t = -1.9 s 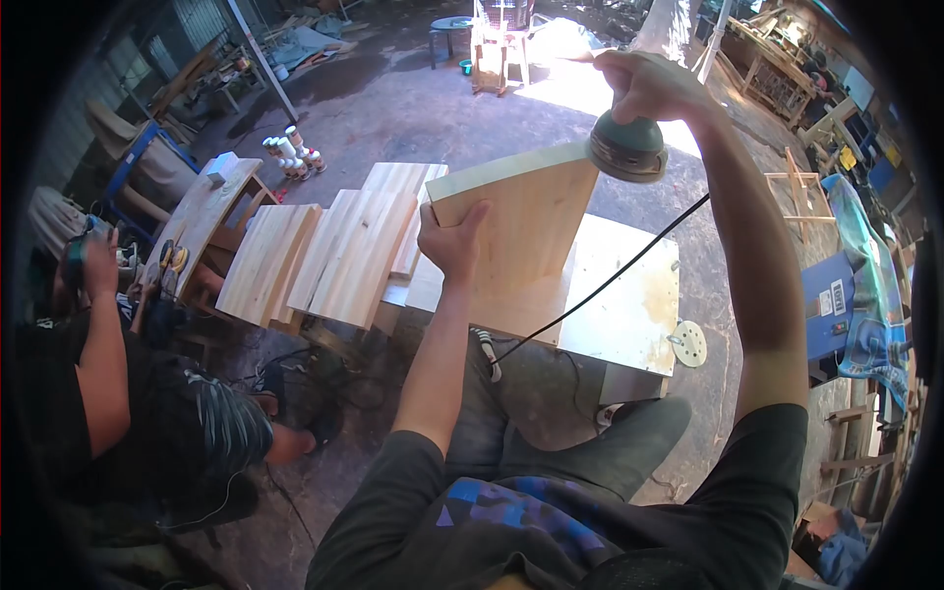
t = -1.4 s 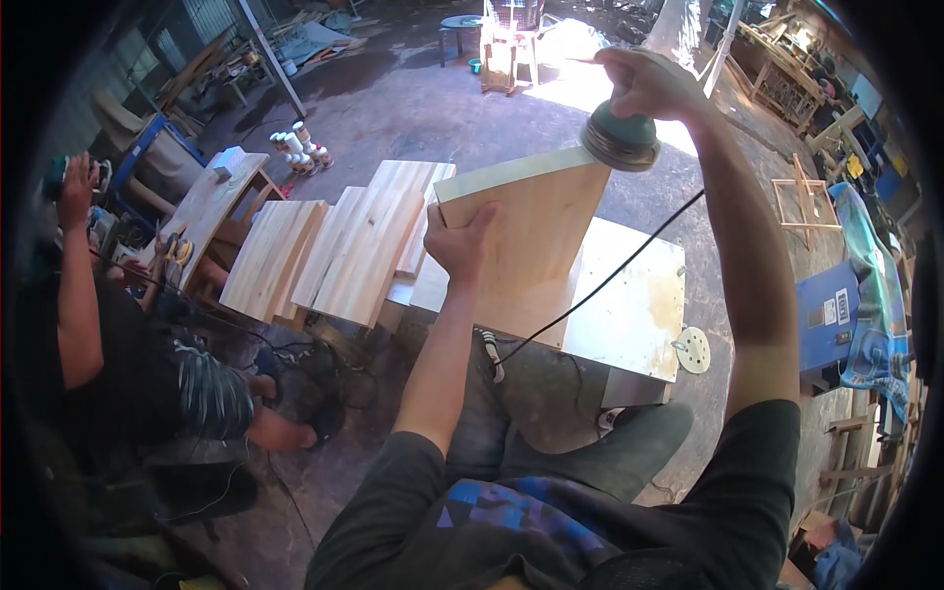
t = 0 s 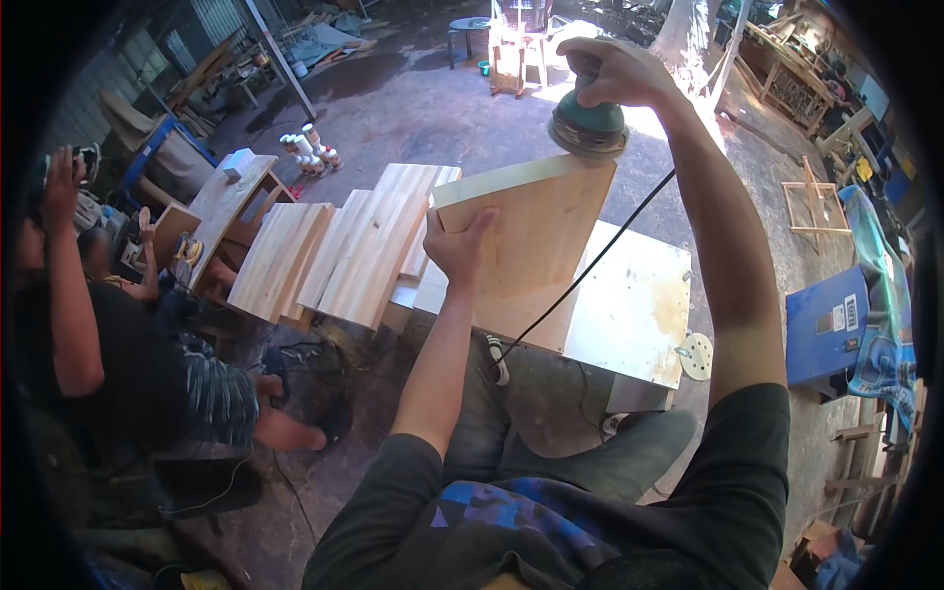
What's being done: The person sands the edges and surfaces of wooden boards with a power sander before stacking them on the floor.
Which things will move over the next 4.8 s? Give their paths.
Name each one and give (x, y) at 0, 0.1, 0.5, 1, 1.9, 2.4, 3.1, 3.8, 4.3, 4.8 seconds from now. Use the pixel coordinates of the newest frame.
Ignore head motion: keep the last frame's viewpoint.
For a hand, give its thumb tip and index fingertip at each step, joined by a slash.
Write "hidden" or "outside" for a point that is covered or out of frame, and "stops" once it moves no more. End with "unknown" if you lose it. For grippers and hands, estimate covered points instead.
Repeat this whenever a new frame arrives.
green orbital power sander: (588, 115) (590, 115) (629, 138) (636, 160) (590, 139) (503, 142) (590, 123) (534, 123) (456, 140) (478, 141)
right hand: (590, 96)/(567, 48) (592, 96)/(568, 49) (630, 110)/(605, 62) (636, 124)/(623, 88) (592, 111)/(567, 65) (507, 127)/(458, 72) (595, 106)/(570, 54) (536, 107)/(502, 57) (454, 129)/(407, 80) (478, 127)/(431, 75)

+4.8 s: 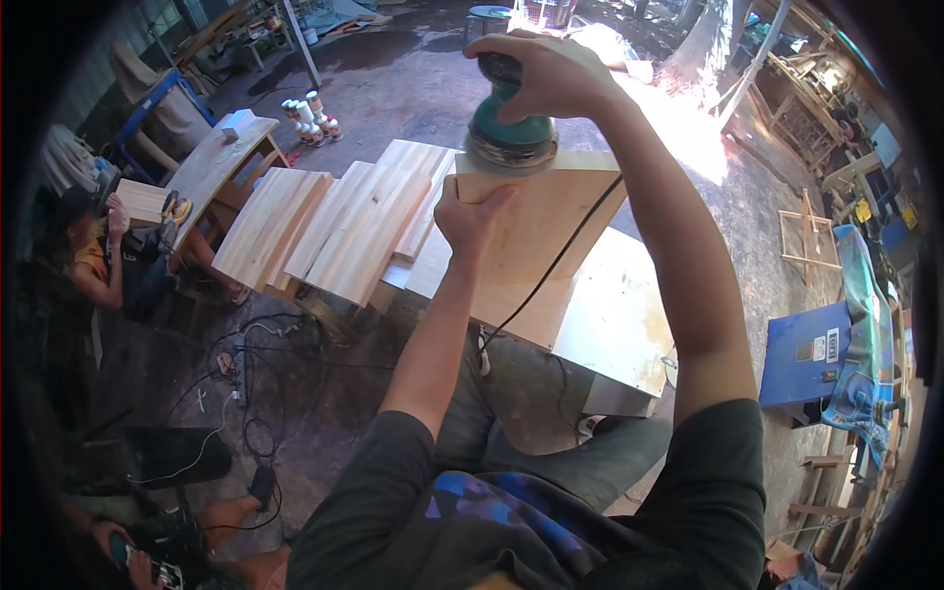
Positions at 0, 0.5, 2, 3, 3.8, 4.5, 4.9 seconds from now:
green orbital power sander: (510, 127) (626, 132) (591, 139) (624, 332) (614, 341) (601, 340) (596, 334)
light wooden board: (534, 229) (538, 226) (537, 227) (540, 215) (346, 229) (361, 226) (363, 224)
left hand: (515, 186)/(475, 183) (514, 187)/(476, 183) (516, 185)/(477, 183) (541, 209)/(525, 180) (306, 264)/(313, 259) (319, 290)/(329, 289) (455, 368)/(424, 353)
right hand: (512, 113)/(472, 52) (637, 115)/(619, 58) (598, 120)/(570, 64) (628, 339)/(633, 300) (625, 343)/(630, 309) (611, 340)/(621, 310) (611, 333)/(624, 305)

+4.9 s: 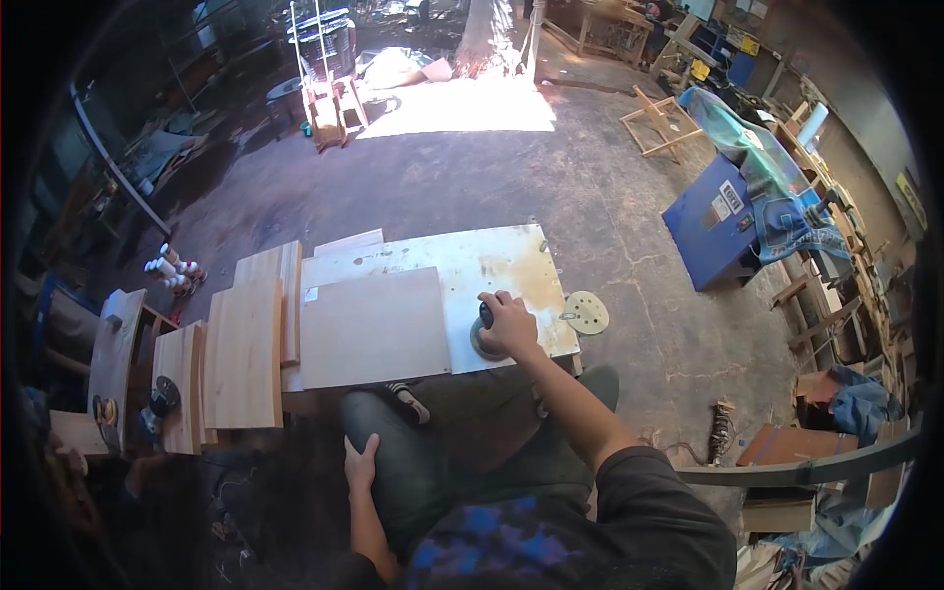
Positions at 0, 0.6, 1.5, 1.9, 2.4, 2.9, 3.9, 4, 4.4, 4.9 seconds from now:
left hand: (376, 436)/(349, 436) (392, 438)/(375, 459) (406, 441)/(388, 424) (400, 419)/(389, 413) (469, 421)/(451, 417) (502, 317)/(481, 297) (511, 317)/(484, 297) (523, 301)/(502, 274) (654, 213)/(642, 221) (552, 168)/(543, 182)
right hand: (486, 329)/(483, 298) (475, 328)/(470, 297) (468, 326)/(467, 289) (464, 318)/(465, 285) (583, 314)/(578, 293) (658, 356)/(642, 347) (723, 307)/(713, 296) (740, 355)/(734, 352) (756, 234)/(751, 235) (661, 147)/(661, 153)

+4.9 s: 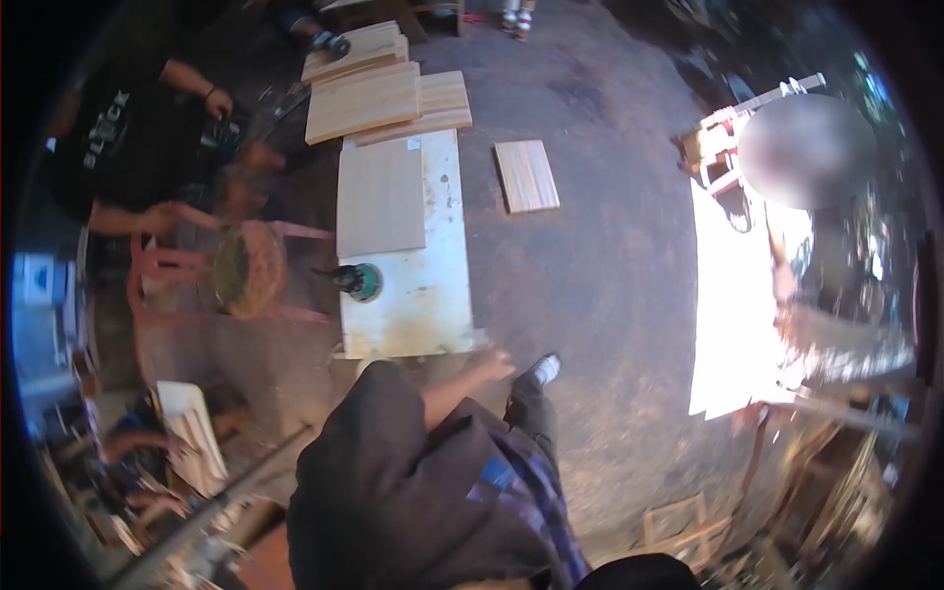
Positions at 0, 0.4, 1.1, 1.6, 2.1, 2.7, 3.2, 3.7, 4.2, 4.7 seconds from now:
light wooden board: (527, 176) (527, 176) (526, 168) (530, 151) (531, 98) (455, 70) (489, 81) (486, 102) (483, 100) (445, 96)
left hand: (509, 374)/(504, 362) (545, 266)/(539, 268) (511, 200)/(502, 206) (519, 168)/(511, 178) (520, 127)/(510, 141) (445, 97)/(442, 116) (481, 109)/(492, 118) (498, 134)/(521, 136) (489, 126)/(511, 134) (445, 119)/(466, 128)
right hand: (547, 517)/(544, 515) (673, 244)/(673, 241) (555, 195)/(560, 198) (550, 160)/(552, 171) (566, 121)/(566, 129) (494, 73)/(496, 86) (522, 66)/(529, 79) (416, 62)/(419, 66) (396, 64)/(399, 71) (388, 57)/(392, 62)

